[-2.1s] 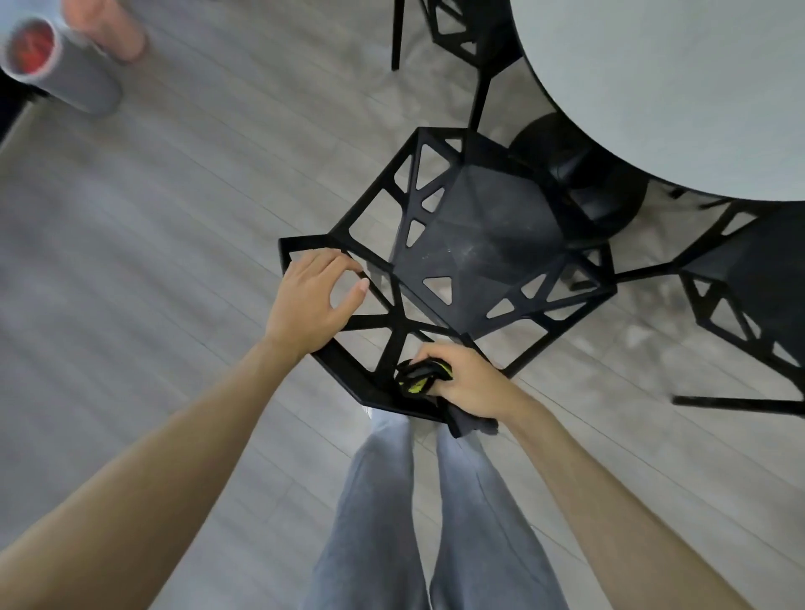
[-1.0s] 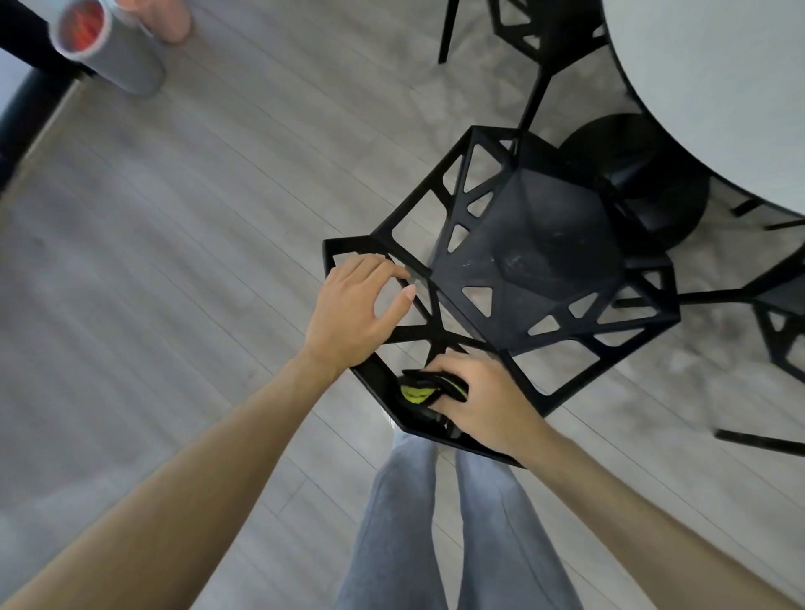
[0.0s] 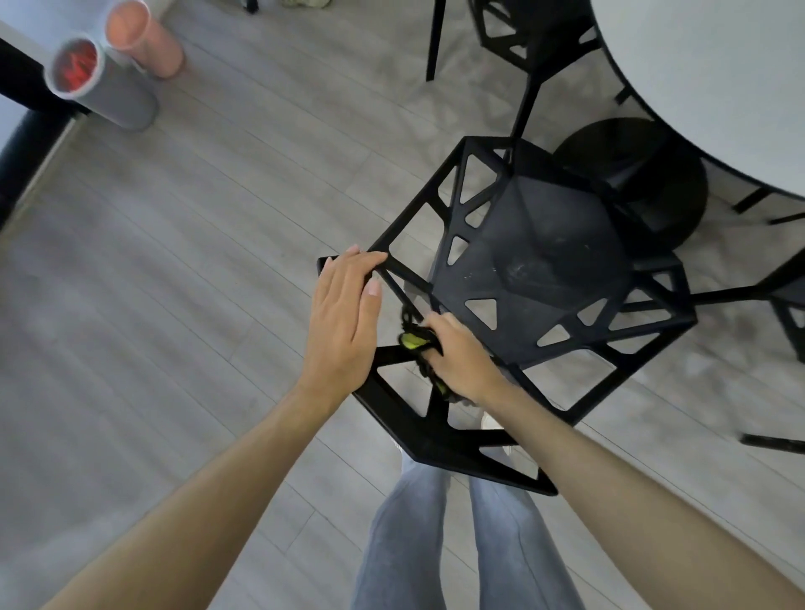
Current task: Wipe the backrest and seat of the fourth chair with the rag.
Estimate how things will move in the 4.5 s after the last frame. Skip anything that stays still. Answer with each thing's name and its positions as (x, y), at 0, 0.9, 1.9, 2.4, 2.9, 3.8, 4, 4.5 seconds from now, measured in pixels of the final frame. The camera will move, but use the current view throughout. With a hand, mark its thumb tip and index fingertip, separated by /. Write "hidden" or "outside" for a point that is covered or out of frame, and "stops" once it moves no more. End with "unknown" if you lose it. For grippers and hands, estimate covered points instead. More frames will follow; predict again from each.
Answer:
dark grey and yellow-green rag: (423, 350) (371, 260) (402, 294) (485, 369) (469, 364) (540, 412) (564, 434) (504, 361)
black geometric cut-out chair: (493, 302) (485, 287) (467, 266) (454, 285) (460, 298) (524, 315) (528, 311) (514, 313)
left hand: (365, 279)/(381, 262) (327, 274)/(330, 251) (338, 274)/(341, 255) (334, 271)/(341, 255) (341, 274)/(343, 259) (391, 330)/(363, 306) (388, 333)/(363, 312) (381, 336)/(360, 312)
right hand: (425, 349)/(424, 341) (376, 261)/(366, 248) (397, 288)/(400, 280) (472, 368)/(478, 363) (463, 364)/(465, 358) (541, 414)/(539, 420) (562, 430)/(548, 429) (515, 362)/(509, 355)

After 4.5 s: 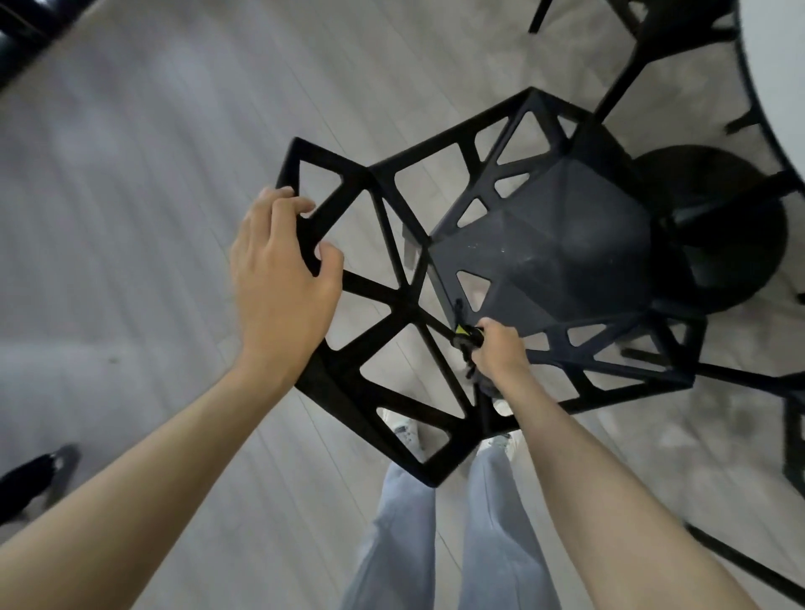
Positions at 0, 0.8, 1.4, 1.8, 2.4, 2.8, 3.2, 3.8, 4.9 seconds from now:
dark grey and yellow-green rag: (469, 345) (473, 345) (492, 432) (488, 350) (465, 334) (435, 311) (436, 267) (427, 251) (475, 383)
black geometric cut-out chair: (481, 279) (471, 276) (476, 274) (471, 271) (467, 257) (463, 247) (459, 225) (454, 214) (493, 277)
left hand: (319, 242)/(308, 207) (320, 243)/(310, 210) (321, 244)/(311, 212) (315, 243)/(307, 211) (320, 241)/(307, 208) (325, 242)/(309, 211) (325, 244)/(304, 205) (325, 246)/(305, 208) (334, 237)/(290, 188)
right hand: (479, 350)/(477, 340) (481, 355)/(473, 346) (483, 437)/(481, 421) (485, 352)/(491, 349) (462, 334)/(460, 330) (425, 319)/(427, 303) (429, 274)/(433, 268) (424, 256)/(427, 250) (477, 390)/(479, 370)

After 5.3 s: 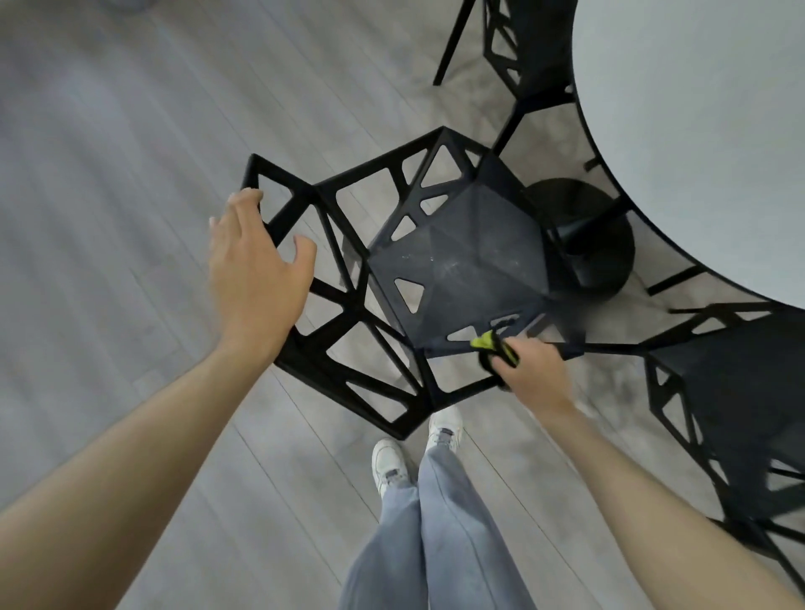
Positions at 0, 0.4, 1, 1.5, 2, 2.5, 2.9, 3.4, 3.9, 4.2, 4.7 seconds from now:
dark grey and yellow-green rag: (494, 350) (447, 394) (455, 383) (436, 382) (534, 343) (476, 371) (527, 359) (471, 345) (467, 370) (452, 372) (450, 377)
black geometric cut-out chair: (421, 287) (413, 294) (416, 291) (452, 282) (462, 281) (444, 286) (440, 282) (437, 282) (433, 281) (425, 276) (392, 267)
left hand: (298, 234)/(262, 197) (298, 234)/(264, 200) (322, 243)/(305, 222) (424, 372)/(420, 368) (403, 367)/(415, 364) (372, 369)/(380, 363) (379, 366)/(379, 368) (382, 367)/(380, 369) (374, 371)/(379, 372) (343, 359)/(344, 345) (267, 281)/(253, 266)
right hand: (497, 355)/(506, 363) (458, 407)/(452, 384) (459, 394)/(454, 382) (437, 393)/(438, 385) (539, 354)/(540, 349) (482, 380)/(477, 363) (528, 368)/(525, 350) (472, 351)/(477, 348) (474, 370)/(462, 361) (455, 369)/(449, 369) (452, 383)/(449, 364)

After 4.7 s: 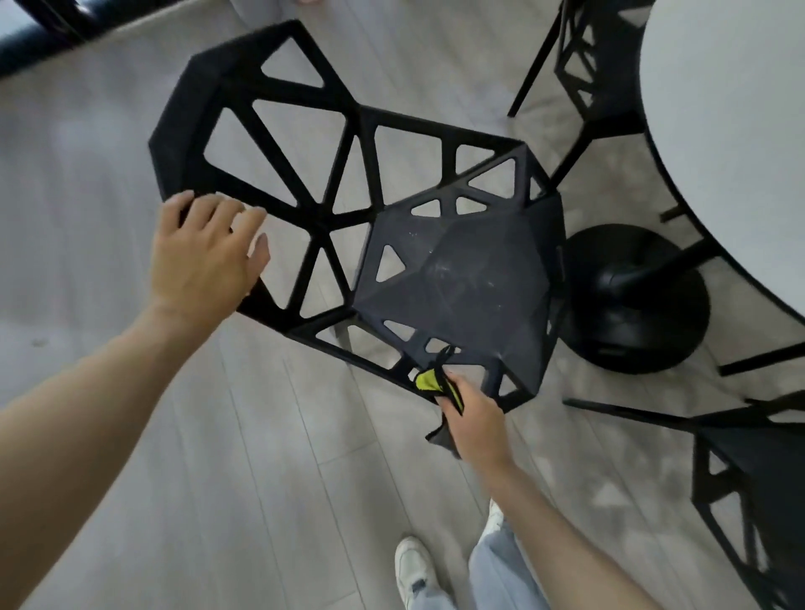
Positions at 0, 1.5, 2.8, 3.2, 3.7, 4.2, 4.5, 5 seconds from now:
dark grey and yellow-green rag: (440, 391) (426, 427) (392, 355) (480, 416) (394, 337) (386, 344) (434, 377) (429, 391)
black geometric cut-out chair: (392, 245) (411, 324) (409, 311) (405, 325) (406, 317) (407, 318) (402, 319) (399, 324)
left hand: (252, 224)/(246, 210) (394, 334)/(378, 315) (365, 318)/(369, 323) (365, 316)/(365, 337) (372, 316)/(369, 317) (379, 318)/(373, 318) (378, 317)/(373, 318) (368, 320)/(366, 327)
right hand: (441, 399)/(443, 377) (425, 430)/(421, 410) (388, 364)/(387, 358) (486, 407)/(459, 405) (399, 341)/(389, 330) (398, 345)/(374, 337) (447, 371)/(421, 372) (440, 393)/(417, 391)

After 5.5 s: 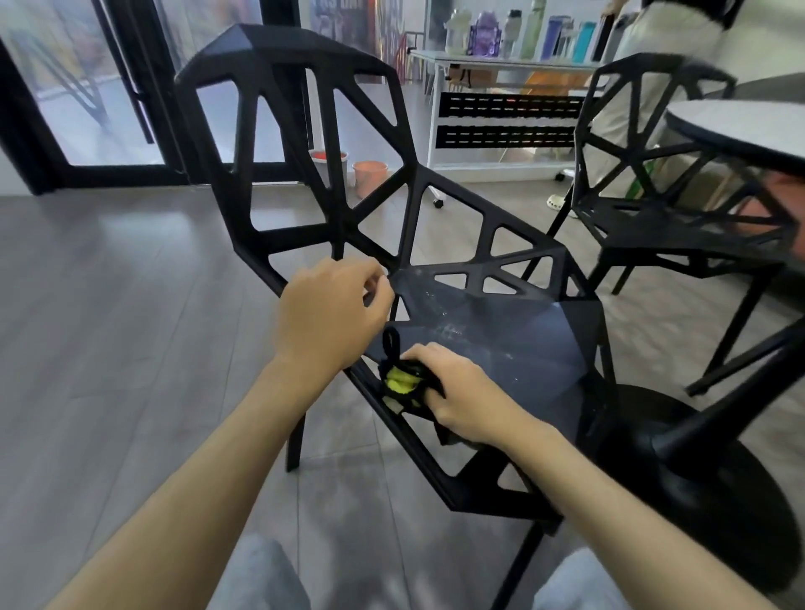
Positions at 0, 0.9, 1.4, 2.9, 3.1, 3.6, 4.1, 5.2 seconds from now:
dark grey and yellow-green rag: (407, 381) (353, 341) (346, 317) (356, 347) (399, 312) (363, 357) (471, 284) (468, 357)
black geometric cut-out chair: (415, 299) (404, 295) (399, 283) (408, 280) (409, 283) (411, 286) (402, 291) (407, 298)
left hand: (378, 274)/(376, 290) (346, 243)/(337, 257) (351, 249)/(338, 267) (349, 241)/(340, 261) (349, 242)/(338, 263) (348, 239)/(337, 260) (339, 234)/(332, 254) (335, 233)/(337, 247)
right hand: (430, 391)/(399, 366) (370, 351)/(354, 336) (362, 324)/(348, 301) (368, 353)/(355, 331) (417, 317)/(401, 296) (384, 363)/(372, 342) (493, 297)/(486, 278) (481, 366)/(471, 342)

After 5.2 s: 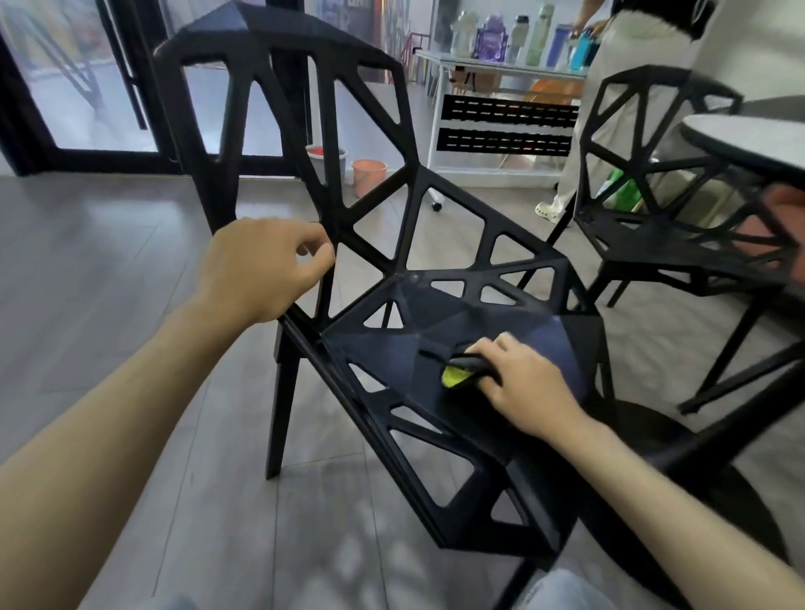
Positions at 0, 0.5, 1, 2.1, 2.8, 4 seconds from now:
dark grey and yellow-green rag: (464, 371) (509, 360) (542, 340) (521, 432) (555, 336) (543, 301)
black geometric cut-out chair: (402, 308) (413, 310) (411, 319) (416, 323) (427, 306) (414, 296)
left hand: (328, 235)/(330, 250) (434, 361)/(436, 362) (406, 349)/(426, 356) (399, 355)/(403, 355) (393, 352)/(381, 359) (384, 349)/(374, 355)
right hand: (477, 381)/(467, 355) (531, 366)/(518, 340) (560, 351)/(554, 328) (535, 460)/(540, 422) (562, 350)/(563, 329) (555, 310)/(546, 287)

